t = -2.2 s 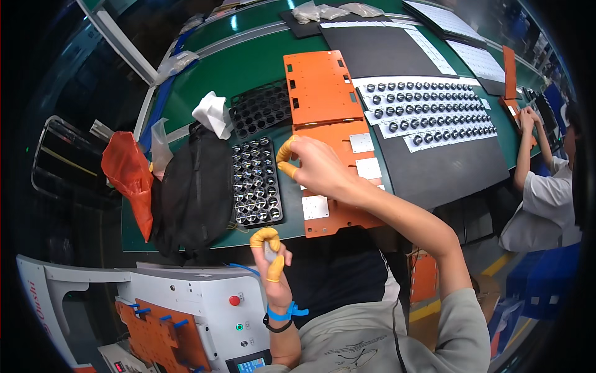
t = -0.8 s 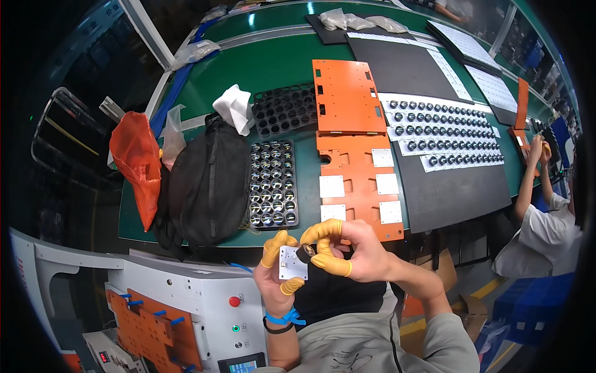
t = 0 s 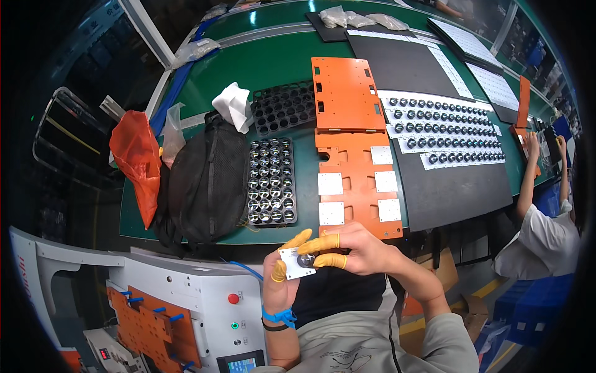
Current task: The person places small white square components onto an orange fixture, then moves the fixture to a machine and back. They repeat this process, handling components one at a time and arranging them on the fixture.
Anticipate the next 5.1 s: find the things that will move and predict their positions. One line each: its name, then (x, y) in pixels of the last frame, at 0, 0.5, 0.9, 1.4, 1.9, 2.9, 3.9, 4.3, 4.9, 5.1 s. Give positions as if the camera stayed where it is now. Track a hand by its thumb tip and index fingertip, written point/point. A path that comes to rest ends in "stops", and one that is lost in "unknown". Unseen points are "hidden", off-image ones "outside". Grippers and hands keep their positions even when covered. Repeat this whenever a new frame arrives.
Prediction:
white square circuit board: (296, 263) (306, 241) (344, 237) (334, 209) (315, 158) (323, 157) stops
round black lens: (305, 260) (311, 236) (344, 229) hidden hidden hidden hidden hidden hidden hidden
left hand: (277, 263)/(303, 231) (305, 245)/(299, 216) (334, 238)/(329, 212) (321, 204)/(312, 206) (309, 154)/(296, 158) (316, 155)/(305, 158) (317, 156)/(306, 163) stops
right hand: (317, 265)/(303, 248) (321, 251)/(312, 227) (339, 240)/(343, 217) (339, 235)/(345, 208) (342, 228)/(347, 203) (344, 230)/(346, 213) (344, 230)/(345, 215) (343, 232)/(343, 216) (360, 106)/(376, 92) (362, 99)/(378, 90)

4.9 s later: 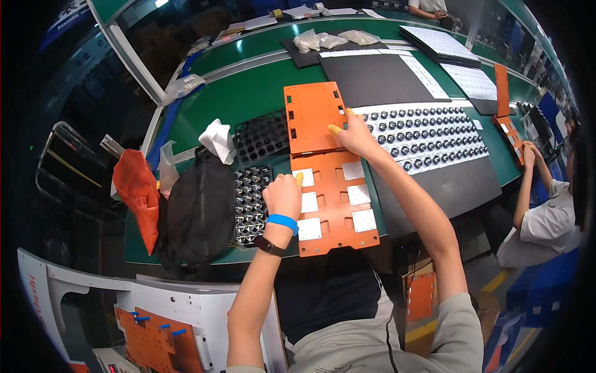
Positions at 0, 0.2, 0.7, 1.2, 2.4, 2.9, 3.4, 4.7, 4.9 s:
orange hinged fixture: (326, 164) (328, 164) (329, 164) (338, 192) (332, 199) stops
orange hinged fixture: (504, 117) (504, 117) (504, 117) (504, 117) (504, 117) (504, 117) (504, 117) (487, 201) (468, 205)
left hand: (294, 182)/(289, 188) (295, 181)/(290, 188) (296, 181)/(292, 187) (308, 198)/(297, 189) (310, 266)/(283, 238) (323, 271)/(296, 242) (323, 257)/(301, 247) (327, 279)/(319, 263) (366, 308)/(351, 256)
right hand: (332, 127)/(347, 111) (333, 120)/(350, 108) (345, 124)/(349, 120) (367, 188)/(362, 172) (373, 214)/(359, 198) (369, 247)/(371, 208) (402, 229)/(420, 207) (495, 216)/(491, 207) (478, 238)/(470, 223)

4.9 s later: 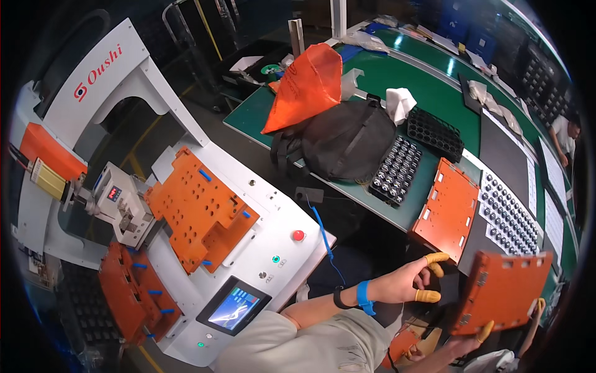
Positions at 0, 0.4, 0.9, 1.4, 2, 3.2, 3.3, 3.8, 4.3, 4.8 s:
orange hinged fixture: (503, 292) (334, 249) (202, 272) (208, 248) (206, 208) (175, 193) (182, 192) (185, 197) (176, 194) (176, 194)
left hand: (431, 299)/(443, 255) (316, 258)/(319, 231) (196, 262)/(207, 252) (164, 231)/(186, 214) (187, 266)/(152, 243) (203, 253)/(174, 233) (207, 254)/(175, 235) (205, 253)/(169, 235) (180, 275)/(156, 264) (143, 333)/(156, 330)
right hand: (490, 322)/(491, 309) (391, 282)/(404, 250) (374, 284)/(367, 251) (359, 200)/(333, 181) (287, 197)/(272, 190) (226, 257)/(219, 253) (247, 277)/(237, 272) (290, 289)/(277, 273) (296, 287)/(283, 269) (296, 283)/(284, 260)

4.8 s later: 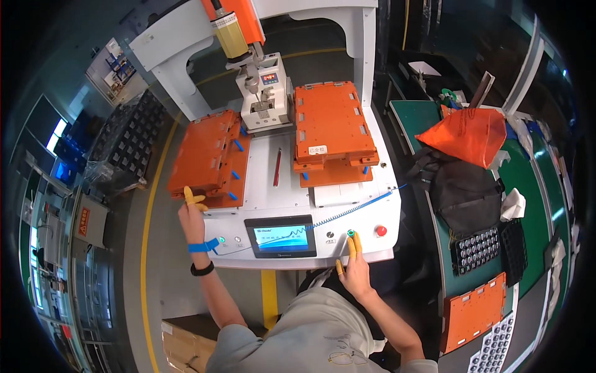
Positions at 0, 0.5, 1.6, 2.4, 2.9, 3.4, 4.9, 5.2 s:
orange hinged fixture: (475, 311) (475, 311) (476, 312) (484, 342) outside outside outside (467, 345)
orange hinged fixture: (204, 154) (205, 151) (205, 146) (213, 168) (419, 291) (458, 295) (486, 297) (486, 297)
left hand: (189, 192)/(201, 199) (191, 172)/(203, 189) (184, 149)/(201, 128) (212, 227)/(190, 214) (379, 277)/(403, 271) (450, 310)/(449, 309) (440, 335)/(446, 330) (399, 334)/(413, 322)
right hand: (341, 263)/(352, 239) (348, 272)/(366, 248) (470, 326)/(471, 319) (469, 356)/(475, 348) outside outside outside (441, 372)/(453, 357)

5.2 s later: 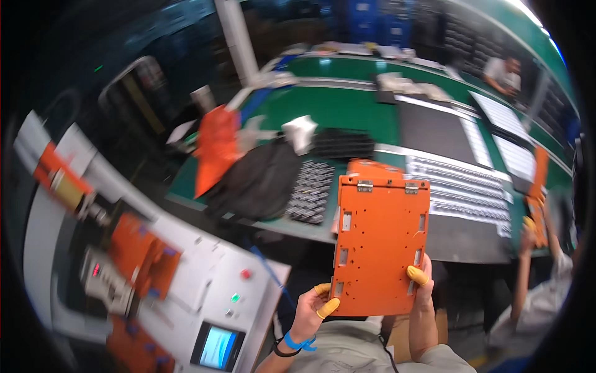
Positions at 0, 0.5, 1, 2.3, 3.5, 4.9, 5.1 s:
orange hinged fixture: (380, 245) (173, 352) (130, 360) (130, 350) hidden (128, 354) (128, 354)
orange hinged fixture: (374, 169) (374, 169) (374, 169) (374, 169) (365, 210) hidden (405, 169)
left hand: (335, 306)/(337, 284) outside outside (149, 370)/outside (341, 247)/(330, 229) (218, 372)/outside outside
right hand: (410, 270)/(402, 250) (178, 349)/(172, 340) (120, 354)/(122, 354) (158, 328)/(150, 310) (370, 247)/(375, 225) unknown

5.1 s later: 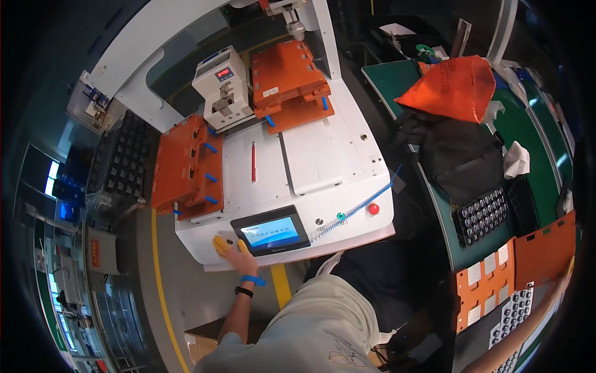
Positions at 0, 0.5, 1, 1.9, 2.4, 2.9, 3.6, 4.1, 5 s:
white square board with lens: (504, 294) (504, 294) (499, 292) (484, 330) (474, 350) (484, 341) (494, 326) stops
white square board with lens: (490, 304) (490, 304) (490, 304) (499, 326) (474, 335) (474, 335) (474, 335) (474, 335) (484, 328)
left hand: (237, 240)/(216, 238) (391, 271)/(400, 245) (459, 297)/(482, 274) (466, 279)/(476, 263) (466, 280)/(475, 266) stops

